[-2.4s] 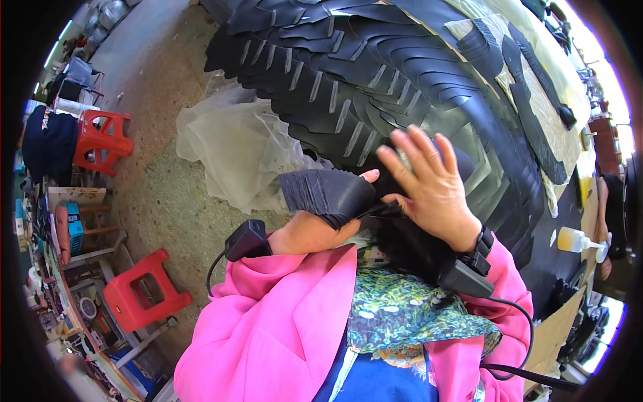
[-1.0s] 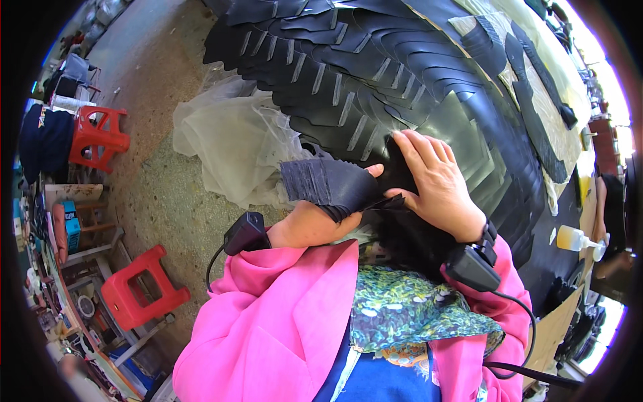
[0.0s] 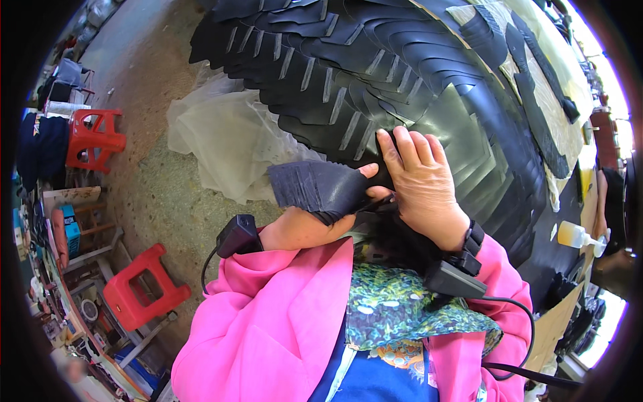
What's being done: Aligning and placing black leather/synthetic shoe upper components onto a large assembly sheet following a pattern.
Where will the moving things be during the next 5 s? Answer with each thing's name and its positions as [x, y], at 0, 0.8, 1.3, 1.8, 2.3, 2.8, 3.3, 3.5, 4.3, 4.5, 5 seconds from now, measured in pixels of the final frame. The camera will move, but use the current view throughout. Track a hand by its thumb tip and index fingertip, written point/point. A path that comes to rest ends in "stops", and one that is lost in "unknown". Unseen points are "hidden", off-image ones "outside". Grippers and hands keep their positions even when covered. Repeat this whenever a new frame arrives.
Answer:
stack of black leather pieces: [325, 188] [331, 187] [328, 185] [327, 185] [328, 186] [328, 186] [329, 186] [328, 185] [330, 196] [339, 198] [324, 202]
black leather shoe piece: [388, 173] [395, 170] [394, 159] [389, 155] [391, 154] [388, 153] [390, 155] [391, 155] [400, 151] hidden hidden
left hand: [350, 211]/[378, 172] [350, 209]/[378, 168] [349, 211]/[376, 170] [349, 211]/[378, 169] [349, 211]/[378, 168] [349, 210]/[378, 168] [347, 211]/[378, 168] [349, 209]/[378, 167] [355, 218]/[371, 190] [364, 230]/[372, 207] [358, 231]/[363, 209]
right hand: [374, 189]/[383, 132] [396, 167]/[401, 127] [397, 141]/[397, 136] [391, 141]/[391, 134] [392, 138]/[388, 130] [384, 140]/[387, 135] [388, 140]/[390, 132] [385, 141]/[389, 134] [424, 203]/[425, 190] [386, 248]/[380, 205] [381, 206]/[368, 189]

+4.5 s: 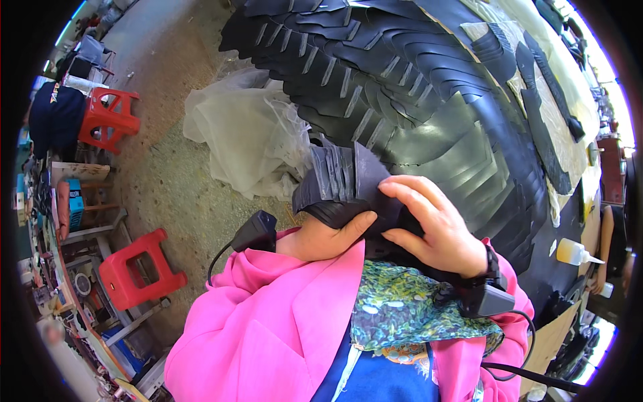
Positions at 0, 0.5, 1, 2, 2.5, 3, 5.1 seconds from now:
stack of black leather pieces: [348, 185] [333, 188] [321, 205] [325, 185] [324, 184] [333, 169] [357, 141]
black leather shoe piece: hidden [371, 181] [400, 144] [393, 150] [393, 145] [391, 140] hidden
left hand: [369, 218]/[377, 198] [362, 219]/[369, 199] [350, 215]/[367, 192] [355, 195]/[372, 160] [356, 194]/[370, 163] [357, 187]/[375, 154] [399, 177]/[404, 159]
right hand: [388, 235]/[385, 191] [386, 194]/[375, 176] [397, 142]/[401, 130] [391, 145]/[397, 135] [394, 128]/[406, 126] [388, 127]/[402, 123] [442, 134]/[428, 113]

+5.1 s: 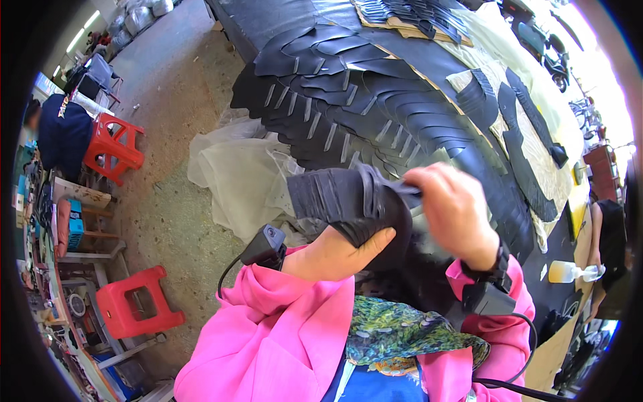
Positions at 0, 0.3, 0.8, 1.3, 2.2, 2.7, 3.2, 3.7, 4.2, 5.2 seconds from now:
stack of black leather pieces: [354, 203] [378, 250] [390, 233] [426, 232] [435, 227] [437, 225] [382, 181] [365, 176] [373, 191] [426, 222]
black leather shoe piece: [404, 191] [438, 165] [424, 166] [419, 170] [423, 167] [422, 158] [426, 150] hidden hidden hidden
black leather shoe piece: hidden hidden hidden hidden hidden hidden hidden [399, 178] [424, 156] [414, 155]
left hand: [389, 232]/[393, 215] [386, 265]/[401, 252] [388, 240]/[399, 219] [397, 227]/[389, 213] [400, 223]/[393, 213] [397, 220]/[393, 211] [400, 213]/[399, 196] [398, 209]/[402, 197] [392, 222]/[397, 200] [391, 216]/[393, 205]
right hand: [425, 192]/[411, 177] [436, 154]/[439, 142] [419, 160]/[425, 153] [419, 167]/[426, 158] [425, 156]/[432, 154] [423, 150]/[431, 145] [434, 179]/[431, 149] [401, 208]/[396, 172] [439, 156]/[431, 142] [413, 153]/[416, 147]

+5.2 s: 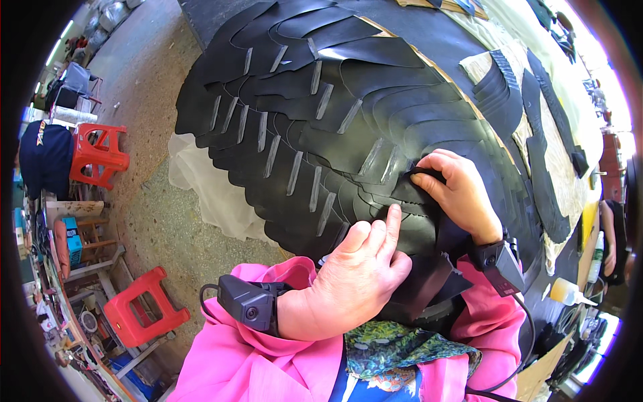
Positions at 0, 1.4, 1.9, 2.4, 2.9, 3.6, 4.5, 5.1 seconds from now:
stack of black leather pieces: [422, 284] [433, 247] [358, 267] [329, 265] [328, 279] [395, 293] [426, 232] [430, 234]
black leather shoe piece: [417, 186] [423, 175] [413, 181] [420, 219] hidden hidden hidden hidden
black leather shoe piece: hidden hidden hidden [374, 271] [437, 215] [410, 170] [405, 167] [405, 168]
left hand: [380, 272]/[383, 260] [384, 262]/[386, 242] [375, 306]/[383, 276] [379, 302]/[383, 277] [352, 316]/[358, 295] [367, 283]/[370, 270] [376, 247]/[372, 231] [378, 243]/[374, 230]
right hand: [415, 180]/[420, 169] [425, 159]/[437, 149] [410, 211]/[410, 170] [371, 301]/[367, 259] [450, 202]/[437, 192] [406, 166]/[411, 150] [406, 169]/[412, 155] [406, 151]/[413, 146]

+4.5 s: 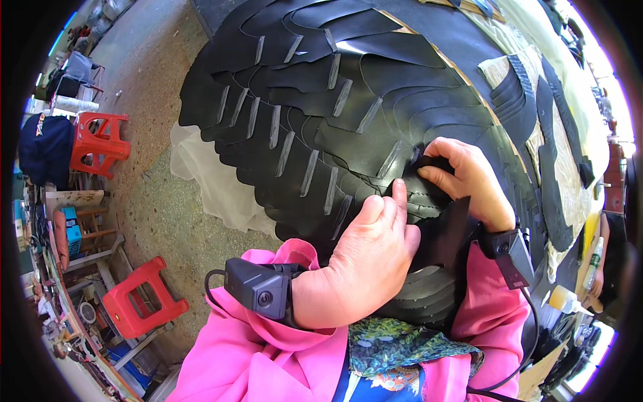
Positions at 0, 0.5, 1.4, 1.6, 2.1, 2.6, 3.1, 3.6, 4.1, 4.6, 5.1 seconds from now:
stack of black leather pieces: [440, 239] [444, 241] [363, 275] [350, 283] [324, 281] [311, 297] [317, 310] [320, 305] [327, 299] [334, 294] [343, 295]
black leather shoe piece: [422, 171] [422, 172] [412, 182] [408, 184] hidden hidden hidden hidden hidden hidden hidden
black leather shoe piece: hidden hidden hidden hidden [368, 287] [415, 250] [378, 247] [376, 247] [373, 247] [373, 249] [375, 236]
left hand: [390, 252]/[387, 236] [392, 248]/[388, 234] [378, 324]/[395, 283] [368, 322]/[384, 286] [366, 309]/[373, 291] [339, 306]/[350, 296] [335, 297]/[341, 290] [337, 291]/[342, 284] [340, 284]/[343, 277] [343, 279]/[353, 257] [341, 282]/[351, 267]
right hand: [423, 173]/[430, 158] [424, 155]/[431, 150] [402, 220]/[410, 166] [410, 221]/[418, 167] [364, 325]/[359, 278] [435, 246]/[427, 228] [378, 243]/[388, 228] [377, 241]/[386, 226] [376, 240]/[383, 227] [377, 237]/[385, 226] [375, 228]/[386, 219]

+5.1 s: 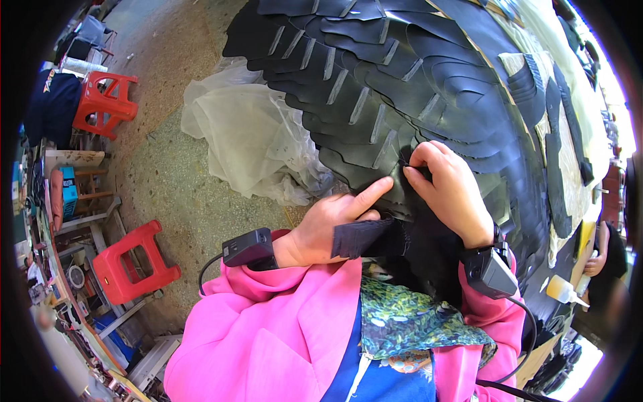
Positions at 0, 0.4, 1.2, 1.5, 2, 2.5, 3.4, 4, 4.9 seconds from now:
stack of black leather pieces: [372, 238] [402, 229] [362, 220] [351, 214] [383, 252] [433, 214] [446, 197] [446, 192] [354, 201]
black leather shoe piece: [408, 179] [421, 177] hidden hidden hidden hidden hidden hidden hidden
black leather shoe piece: hidden hidden hidden [394, 231] [472, 122] [444, 123] [440, 125] [439, 117] hidden
left hand: [369, 225]/[383, 208] [363, 226]/[373, 222] [390, 253]/[394, 239] [385, 247]/[387, 232] [387, 268]/[411, 251] [395, 211]/[404, 194] [402, 183]/[401, 166] [399, 183]/[404, 164] [376, 235]/[367, 228]
right hand: [409, 171]/[419, 163] [439, 167]/[444, 154] [392, 268]/[397, 214] [394, 252]/[389, 208] [477, 115]/[480, 105] [444, 116]/[452, 108] [441, 118]/[449, 110] [440, 113]/[450, 105] [406, 246]/[389, 184]

